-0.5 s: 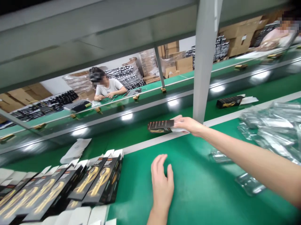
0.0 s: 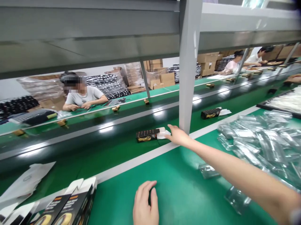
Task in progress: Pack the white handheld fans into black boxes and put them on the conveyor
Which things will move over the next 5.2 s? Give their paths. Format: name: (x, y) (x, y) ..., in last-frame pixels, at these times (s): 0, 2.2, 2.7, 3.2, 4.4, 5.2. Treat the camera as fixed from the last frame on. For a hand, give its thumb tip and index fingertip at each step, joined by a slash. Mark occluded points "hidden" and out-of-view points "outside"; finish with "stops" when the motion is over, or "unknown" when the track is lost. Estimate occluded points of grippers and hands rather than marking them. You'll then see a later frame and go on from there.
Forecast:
black fan box: (149, 135) (198, 125) stops
white wrapped handheld fan: (27, 181) hidden hidden (135, 144) (156, 192) (159, 193)
clear plastic tray: hidden hidden hidden hidden (164, 199) (166, 205)

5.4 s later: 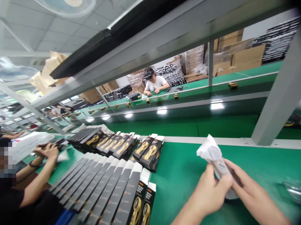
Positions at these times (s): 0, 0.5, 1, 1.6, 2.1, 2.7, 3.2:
black fan box: (152, 153) (161, 146) (189, 160) (220, 193) (229, 203) (221, 180) (195, 125)
white wrapped handheld fan: (216, 162) (233, 158) (231, 163) (297, 220) (274, 210) (257, 181) hidden
clear plastic tray: (223, 173) (240, 161) (238, 163) (293, 210) hidden hidden hidden
left hand: (225, 174)/(217, 158) (164, 155)/(161, 145) (193, 170)/(184, 154) (232, 213)/(220, 178) (242, 220)/(234, 186) (223, 185)/(216, 162) (194, 158)/(198, 154)
right hand: (226, 175)/(221, 161) (242, 161)/(234, 151) (242, 162)/(234, 156) (289, 210)/(271, 201) (260, 206)/(260, 204) (244, 174)/(246, 174) (207, 121)/(208, 124)

